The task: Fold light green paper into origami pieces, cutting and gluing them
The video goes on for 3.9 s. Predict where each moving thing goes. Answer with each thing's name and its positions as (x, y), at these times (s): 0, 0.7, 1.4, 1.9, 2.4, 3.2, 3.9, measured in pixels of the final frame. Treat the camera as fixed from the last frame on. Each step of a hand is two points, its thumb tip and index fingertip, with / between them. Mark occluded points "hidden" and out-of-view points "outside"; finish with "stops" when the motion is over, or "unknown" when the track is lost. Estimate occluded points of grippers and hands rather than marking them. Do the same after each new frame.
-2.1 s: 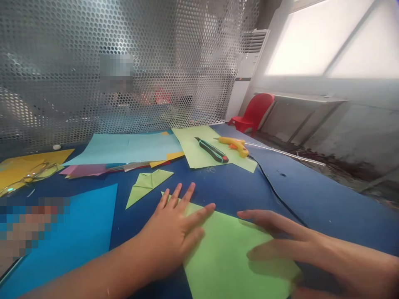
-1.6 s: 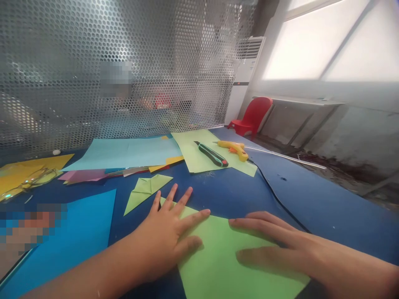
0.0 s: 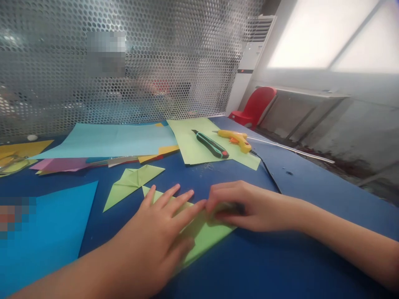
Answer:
left hand: (194, 235)/(205, 203) (207, 238)/(215, 205) (208, 241)/(210, 208) (207, 244)/(211, 209) (205, 245)/(210, 210) (203, 247)/(206, 207) (200, 243)/(201, 202)
right hand: (215, 217)/(211, 223) (219, 220)/(214, 215) (225, 216)/(215, 238) (211, 229)/(205, 231) (218, 230)/(203, 227) (218, 227)/(201, 221) (224, 229)/(201, 210)

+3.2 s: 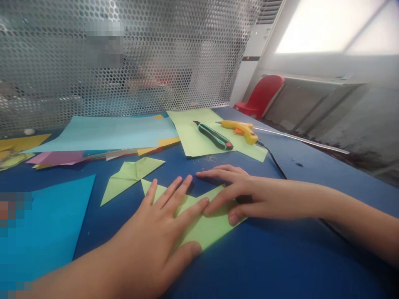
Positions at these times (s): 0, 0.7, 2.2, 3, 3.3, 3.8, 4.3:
left hand: (206, 245)/(209, 201) (202, 240)/(203, 196) (203, 252)/(214, 206) (203, 248)/(214, 203) (201, 250)/(213, 209) (191, 244)/(225, 239) (191, 244)/(227, 242)
right hand: (223, 223)/(204, 216) (229, 225)/(203, 204) (195, 252)/(226, 229) (199, 248)/(220, 229) (213, 238)/(225, 227) (237, 224)/(198, 183) (254, 209)/(204, 181)

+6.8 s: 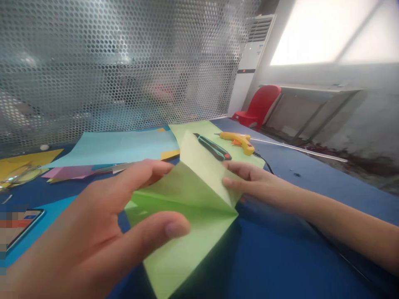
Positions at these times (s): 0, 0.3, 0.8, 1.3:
light green origami paper sheet: (190, 214) (203, 260) (207, 276) (206, 270)
right hand: (217, 187)/(217, 184) (256, 227)/(208, 200) (195, 275)/(197, 248) (190, 256)/(208, 245)

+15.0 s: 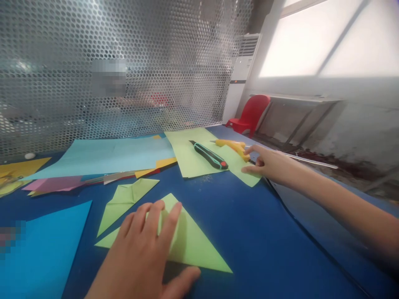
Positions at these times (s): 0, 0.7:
light green origami paper sheet: (171, 237) (176, 229)
left hand: (187, 262)/(180, 210) (182, 244)/(169, 194)

